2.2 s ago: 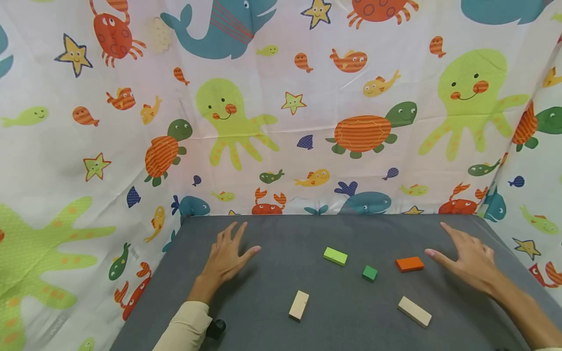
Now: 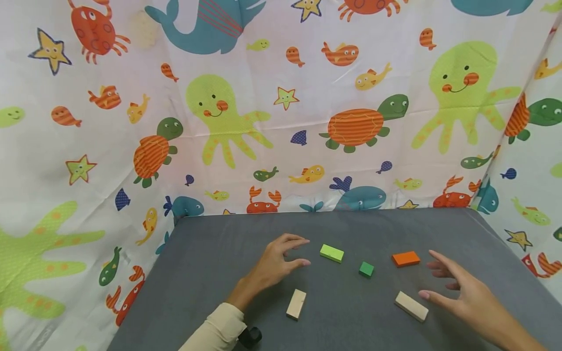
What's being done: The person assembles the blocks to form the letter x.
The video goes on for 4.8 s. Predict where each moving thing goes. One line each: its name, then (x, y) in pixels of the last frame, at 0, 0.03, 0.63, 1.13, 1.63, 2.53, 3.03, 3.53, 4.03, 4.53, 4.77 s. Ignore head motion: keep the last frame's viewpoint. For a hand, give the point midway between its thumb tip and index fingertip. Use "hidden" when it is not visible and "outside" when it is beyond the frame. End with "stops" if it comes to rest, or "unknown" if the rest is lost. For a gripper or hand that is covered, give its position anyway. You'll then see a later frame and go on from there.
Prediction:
left hand: (311, 252) (312, 252) (327, 257) (336, 258) (348, 259) (366, 267) stops
right hand: (422, 269) (422, 269) (419, 282) (418, 287) (415, 295) (413, 301) (412, 302) (412, 306) stops

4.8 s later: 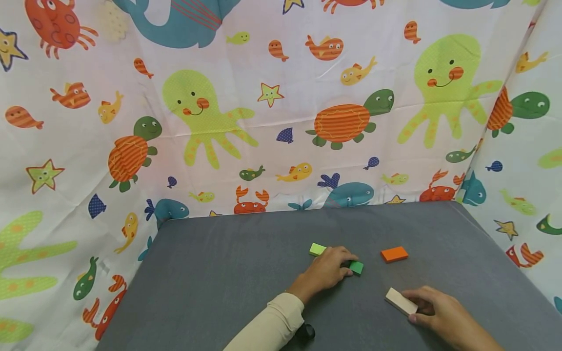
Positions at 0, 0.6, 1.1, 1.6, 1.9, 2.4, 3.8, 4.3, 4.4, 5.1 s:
small dark green cube: (357, 267) (355, 267) (354, 269) (356, 274) (356, 275) (355, 277) (354, 279) stops
plain wooden block: (401, 302) (403, 303) (403, 301) (400, 299) (398, 297) (395, 295) (387, 295) (384, 295) (383, 295) (379, 297)
left hand: (357, 264) (356, 264) (355, 266) (356, 271) (357, 272) (355, 273) (354, 276) stops
right hand: (403, 305) (404, 304) (405, 304) (403, 303) (401, 301) (398, 299) (391, 297) (388, 298) (387, 298) (383, 299)

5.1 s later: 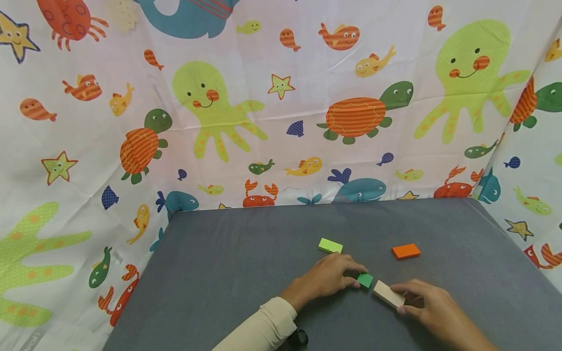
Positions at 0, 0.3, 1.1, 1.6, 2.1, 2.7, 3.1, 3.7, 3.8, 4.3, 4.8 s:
left hand: (365, 277) (367, 278) (368, 285) (369, 286) (370, 287) (370, 286) (368, 281) (351, 272) (348, 272) (330, 272) (316, 277)
right hand: (394, 298) (393, 298) (392, 301) (392, 302) (393, 303) (392, 302) (390, 301) (389, 294) (388, 292) (386, 285) (383, 281)

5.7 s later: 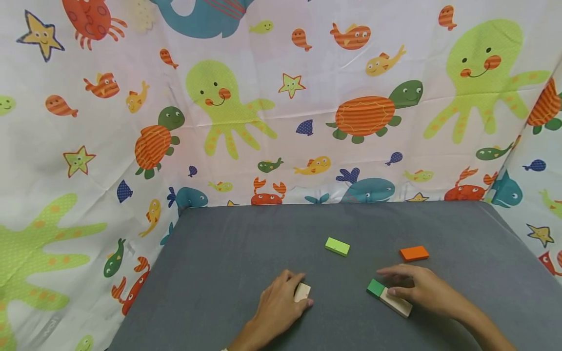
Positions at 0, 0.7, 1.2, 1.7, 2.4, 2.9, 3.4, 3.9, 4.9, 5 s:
plain wooden block: (301, 294) (301, 294) (300, 296) (300, 297) (304, 297) (315, 298) (328, 299) (339, 300) (354, 301) (355, 301)
left hand: (311, 286) (309, 290) (307, 293) (307, 294) (310, 295) (320, 296) (332, 297) (344, 299) (359, 300) (361, 300)

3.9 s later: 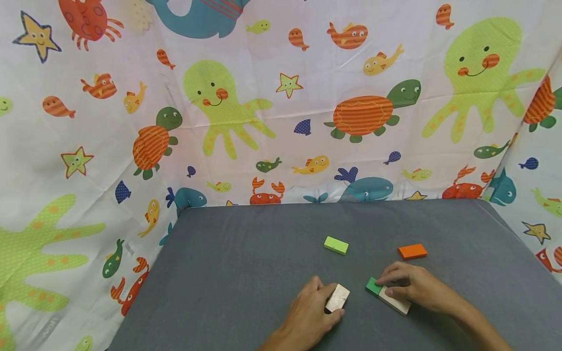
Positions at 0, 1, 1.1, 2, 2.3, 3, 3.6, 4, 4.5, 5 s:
plain wooden block: (337, 298) (352, 300) (353, 300) (363, 302) (366, 303) (366, 301) (366, 300) (366, 300) (366, 292) (366, 292)
left hand: (342, 297) (357, 298) (359, 299) (368, 301) (371, 300) (371, 300) (372, 300) (373, 301) (374, 298) (384, 301)

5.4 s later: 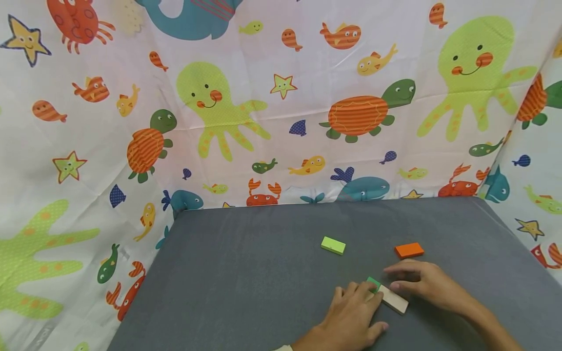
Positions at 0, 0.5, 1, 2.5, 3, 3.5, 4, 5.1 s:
right hand: (387, 278) (393, 269) (402, 253) (407, 251) (408, 251) (409, 251) (410, 251) (400, 254)

